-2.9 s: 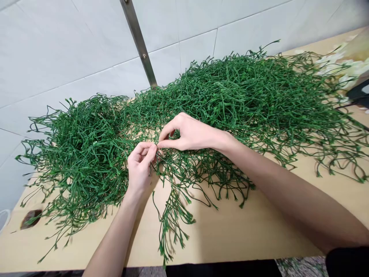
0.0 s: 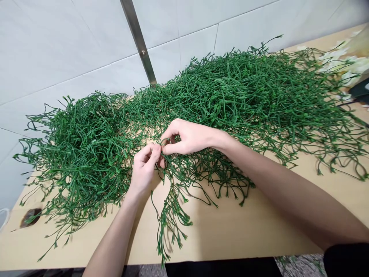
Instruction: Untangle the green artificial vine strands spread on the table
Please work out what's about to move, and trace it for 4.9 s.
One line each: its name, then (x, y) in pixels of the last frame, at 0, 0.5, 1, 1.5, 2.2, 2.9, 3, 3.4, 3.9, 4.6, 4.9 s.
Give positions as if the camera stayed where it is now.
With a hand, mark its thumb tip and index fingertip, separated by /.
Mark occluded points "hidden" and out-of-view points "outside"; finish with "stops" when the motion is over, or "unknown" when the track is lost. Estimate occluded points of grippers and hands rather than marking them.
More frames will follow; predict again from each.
green artificial vine strand: (171, 191) (172, 191) (172, 191) (170, 190) (174, 189) (179, 187) (179, 187) (181, 186) (173, 188) (167, 159) (166, 159)
left hand: (162, 145)/(162, 160) (164, 147)/(164, 160) (162, 150)/(165, 163) (154, 147)/(158, 157) (153, 142)/(149, 140) (157, 144)/(150, 141) (158, 145)/(150, 142) (157, 146)/(147, 143) (131, 135)/(131, 139) (161, 146)/(156, 142) (157, 143)/(153, 142)
right hand: (165, 150)/(170, 159) (165, 152)/(166, 161) (166, 152)/(177, 154) (164, 142)/(166, 148) (162, 145)/(162, 151) (159, 147)/(163, 153) (158, 148)/(163, 154) (161, 144)/(164, 150) (166, 172)/(174, 170) (151, 127)/(157, 131) (155, 136)/(166, 142)

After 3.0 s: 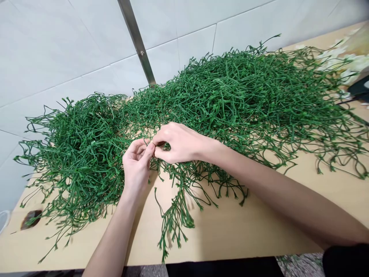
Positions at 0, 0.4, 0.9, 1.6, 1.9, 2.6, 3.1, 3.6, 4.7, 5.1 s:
green artificial vine strand: (179, 188) (181, 186) (172, 189) (166, 160) (166, 160) (166, 160) (166, 162) (161, 159) (166, 159) (159, 158)
left hand: (157, 145)/(150, 143) (156, 146)/(146, 144) (130, 136)/(130, 140) (160, 147)/(155, 143) (156, 144)/(152, 143) (156, 144)/(151, 145) (157, 146)/(152, 145) (153, 143)/(149, 146) (155, 149)/(154, 150) (152, 145)/(151, 150)
right hand: (158, 149)/(163, 155) (161, 145)/(163, 151) (165, 172)/(174, 171) (150, 128)/(156, 132) (154, 137)/(165, 143) (166, 139)/(155, 140) (170, 143)/(167, 150) (156, 144)/(165, 148) (163, 144)/(172, 152) (166, 136)/(162, 148)

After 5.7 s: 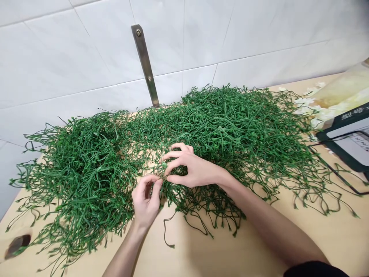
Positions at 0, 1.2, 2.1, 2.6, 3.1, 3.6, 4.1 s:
green artificial vine strand: (170, 191) (167, 197) (168, 194) (171, 197) (167, 196) stops
right hand: (168, 179)/(165, 182) (170, 172)/(168, 186) (169, 180)/(170, 188) (168, 184)/(179, 184) (175, 174)/(168, 187) (163, 186)/(165, 185) (167, 181)/(169, 187)

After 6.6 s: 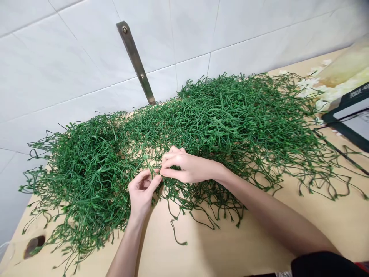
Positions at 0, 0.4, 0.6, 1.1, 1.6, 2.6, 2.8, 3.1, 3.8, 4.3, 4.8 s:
left hand: (161, 176)/(157, 172) (168, 184)/(161, 179) (168, 182)/(161, 180) (162, 176)/(164, 189) (154, 173)/(157, 183) (151, 170)/(153, 181) (152, 169)/(154, 181) (153, 169)/(156, 182) (159, 175)/(162, 181) (153, 173)/(156, 179) (141, 169)/(147, 171)
right hand: (160, 174)/(167, 181) (163, 184)/(168, 187) (166, 183)/(168, 190) (166, 180)/(172, 185) (168, 166)/(163, 177) (157, 179)/(156, 172) (157, 174)/(159, 174) (160, 173)/(163, 173) (164, 179)/(171, 187) (169, 168)/(162, 182) (157, 184)/(156, 185)

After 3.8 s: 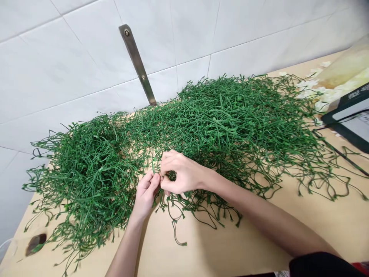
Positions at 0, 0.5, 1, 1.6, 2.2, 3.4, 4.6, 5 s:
green artificial vine strand: (167, 196) (168, 196) (163, 188) (163, 181) (164, 182) (165, 184) (165, 187) (165, 187)
left hand: (160, 174)/(163, 180) (154, 172)/(157, 178) (142, 168)/(148, 170) (155, 172)/(153, 164) (160, 173)/(158, 172) (162, 177)/(159, 174) (168, 180)/(162, 176) (167, 180)/(163, 177)
right hand: (164, 178)/(172, 186) (170, 167)/(163, 181) (158, 183)/(156, 184) (162, 170)/(157, 169) (167, 168)/(163, 170) (164, 170)/(162, 169) (165, 176)/(166, 178) (162, 172)/(168, 179)

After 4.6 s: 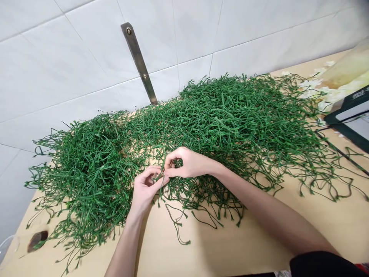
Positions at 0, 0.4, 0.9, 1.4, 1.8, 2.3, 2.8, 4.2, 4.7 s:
left hand: (169, 178)/(163, 175) (168, 179)/(164, 176) (165, 180)/(163, 175) (164, 176)/(162, 176) (167, 177)/(165, 186) (157, 172)/(160, 184) (160, 171)/(161, 186) (164, 174)/(165, 185) (154, 171)/(155, 177)
right hand: (166, 175)/(167, 177) (163, 171)/(169, 178) (163, 178)/(166, 181) (164, 175)/(167, 181) (165, 178)/(168, 183) (168, 171)/(166, 180) (161, 178)/(167, 178) (164, 174)/(172, 175) (167, 164)/(169, 174)

